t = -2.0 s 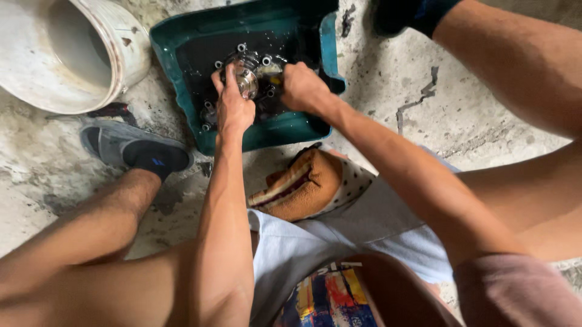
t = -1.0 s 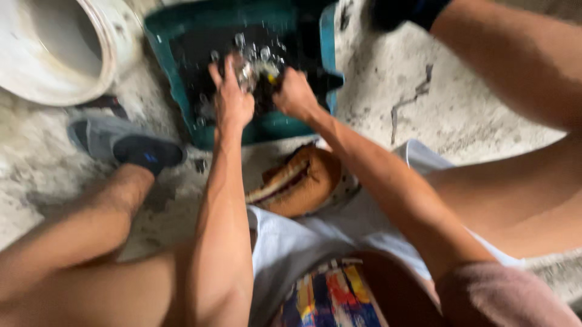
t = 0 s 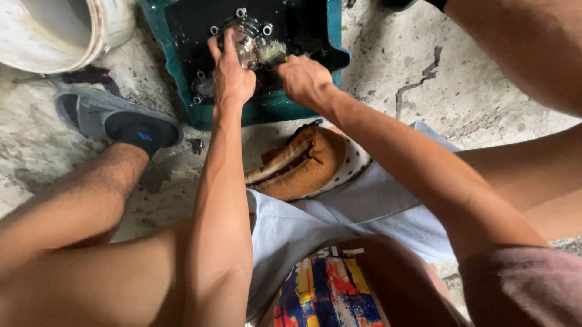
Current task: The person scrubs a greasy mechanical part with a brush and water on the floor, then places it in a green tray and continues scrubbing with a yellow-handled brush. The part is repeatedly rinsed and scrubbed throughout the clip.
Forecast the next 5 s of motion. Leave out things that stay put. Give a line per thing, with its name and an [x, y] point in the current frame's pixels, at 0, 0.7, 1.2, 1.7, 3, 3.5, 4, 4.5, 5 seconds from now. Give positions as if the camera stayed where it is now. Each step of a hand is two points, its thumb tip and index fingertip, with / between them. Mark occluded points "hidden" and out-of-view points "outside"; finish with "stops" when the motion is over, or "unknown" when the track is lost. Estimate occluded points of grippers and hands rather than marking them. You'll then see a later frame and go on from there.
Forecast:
silver metal engine cover: [236, 54] [236, 54] [236, 53] [238, 53] [215, 39] [217, 42] stops
yellow-handled brush: [277, 57] [303, 71] [274, 50] [296, 77] [258, 78] [278, 54] [247, 85] [282, 57] [227, 90]
left hand: [245, 64]/[230, 20] [244, 64]/[228, 17] [243, 67]/[228, 21] [261, 65]/[231, 22] [237, 23]/outside [236, 22]/outside [236, 25]/outside [226, 17]/[185, 3] [229, 37]/outside
right hand: [281, 78]/[282, 75] [293, 78]/[302, 87] [276, 55]/[278, 55] [293, 88]/[294, 92] [262, 91]/[264, 87] [278, 80]/[280, 85] [254, 102]/[255, 106] [281, 84]/[285, 90] [239, 109]/[242, 112]

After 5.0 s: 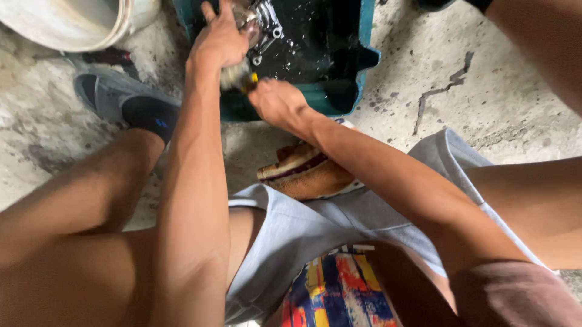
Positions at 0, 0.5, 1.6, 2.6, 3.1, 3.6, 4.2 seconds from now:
silver metal engine cover: [246, 31] [246, 28] [246, 34] [272, 52] [268, 49] [268, 40] [268, 35]
yellow-handled brush: [248, 80] [251, 79] [321, 40] [315, 19] [288, 36] [304, 50] [331, 54]
left hand: [256, 25]/outside [260, 21]/outside [276, 37]/[240, 16] [311, 75]/[268, 60] [307, 71]/[280, 58] [309, 65]/[281, 56] [316, 67]/[272, 47]
right hand: [259, 100]/[261, 104] [249, 96]/[252, 99] [322, 52]/[323, 61] [326, 50]/[331, 53] [311, 71]/[315, 70] [323, 71]/[322, 65] [342, 64]/[349, 56]

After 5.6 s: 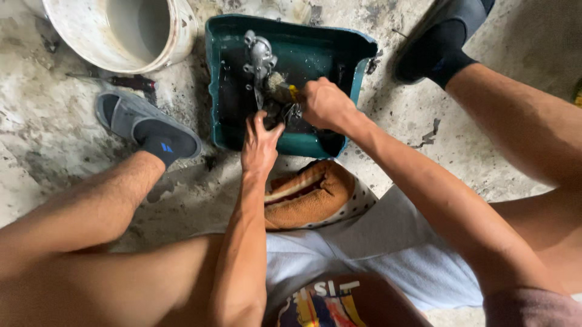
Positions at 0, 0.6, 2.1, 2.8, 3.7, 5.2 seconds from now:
yellow-handled brush: [288, 91] [310, 71] [263, 79] [310, 83] [287, 109] [291, 112]
left hand: [267, 141]/[283, 128] [285, 139]/[277, 125] [284, 140]/[253, 123] [285, 139]/[248, 120] [285, 139]/[247, 122] [286, 136]/[255, 114]
right hand: [304, 114]/[310, 109] [323, 86]/[326, 83] [269, 104]/[272, 106] [329, 93]/[329, 95] [311, 133]/[318, 133] [316, 130]/[320, 132]

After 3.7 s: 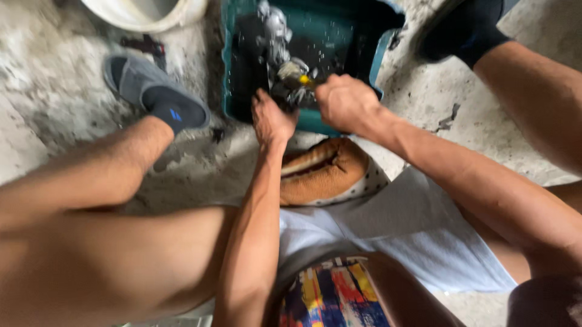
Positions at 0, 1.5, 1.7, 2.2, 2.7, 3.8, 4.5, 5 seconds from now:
yellow-handled brush: [302, 79] [305, 82] [308, 81] [334, 92] [340, 93] [283, 77] [279, 74] [283, 71]
left hand: [297, 113]/[258, 92] [298, 110]/[267, 84] [297, 110]/[268, 86] [296, 109]/[262, 84] [297, 108]/[266, 85] [298, 110]/[253, 88] [297, 106]/[258, 84] [302, 105]/[263, 84]
right hand: [325, 107]/[332, 106] [331, 103]/[334, 106] [334, 99]/[334, 105] [347, 99]/[350, 108] [351, 105]/[367, 104] [301, 102]/[304, 97] [299, 103]/[304, 98] [310, 89]/[313, 88]

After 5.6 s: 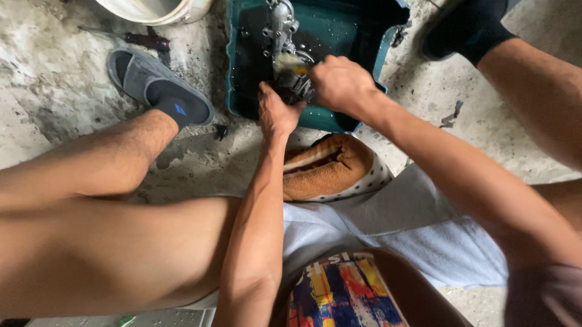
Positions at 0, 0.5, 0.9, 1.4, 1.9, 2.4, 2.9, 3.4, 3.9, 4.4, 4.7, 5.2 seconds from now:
silver metal engine cover: [287, 51] [287, 54] [289, 50] [289, 51] [289, 58] [286, 56] [280, 70] [279, 70] [278, 69] [280, 69] [279, 64] [281, 62]
yellow-handled brush: [298, 68] [333, 38] [327, 104] [303, 57] [321, 65] [336, 88] [336, 85] [320, 83] [314, 83] [306, 59] [288, 59] [320, 62]
left hand: [304, 103]/[268, 83] [303, 103]/[263, 83] [304, 103]/[266, 81] [305, 104]/[265, 81] [304, 103]/[263, 83] [301, 108]/[262, 86] [292, 117]/[262, 101] [292, 109]/[263, 101] [292, 110]/[258, 96] [294, 106]/[262, 95] stops
right hand: [325, 86]/[323, 85] [345, 64]/[352, 72] [334, 108]/[344, 111] [322, 75]/[328, 77] [336, 82]/[340, 78] [350, 93]/[357, 100] [350, 84]/[356, 90] [340, 98]/[347, 105] [337, 100]/[341, 103] [336, 85]/[325, 72] [323, 86]/[312, 76] [347, 84]/[339, 72]

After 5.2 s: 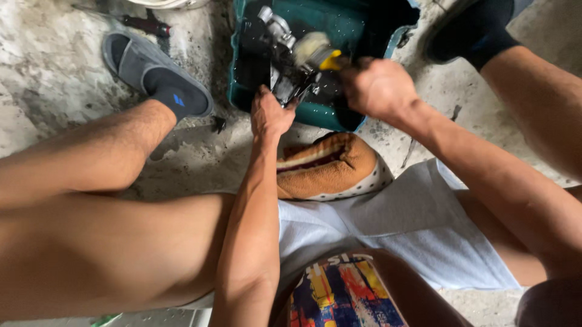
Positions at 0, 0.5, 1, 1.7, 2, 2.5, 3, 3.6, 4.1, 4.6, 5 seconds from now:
silver metal engine cover: [285, 56] [289, 52] [293, 44] [295, 45] [291, 48] [296, 48] [296, 46] [291, 53] [290, 54] [287, 55] [285, 63]
yellow-handled brush: [326, 58] [342, 84] [301, 58] [316, 62] [352, 63] [348, 54] [329, 72] [341, 87] [339, 81] [358, 87] [354, 116]
left hand: [298, 100]/[266, 89] [301, 96]/[267, 85] [307, 88]/[275, 77] [304, 91]/[273, 80] [304, 93]/[270, 81] [304, 100]/[268, 77] [300, 96]/[271, 76] [300, 103]/[266, 81] [299, 101]/[266, 80] [298, 106]/[263, 82] [287, 111]/[259, 91]
right hand: [353, 83]/[345, 69] [356, 94]/[362, 98] [329, 87]/[333, 88] [343, 83]/[348, 82] [363, 84]/[364, 92] [368, 80]/[372, 89] [344, 91]/[346, 99] [351, 109]/[353, 113] [355, 91]/[360, 104] [352, 105]/[354, 107] [352, 79]/[356, 82]

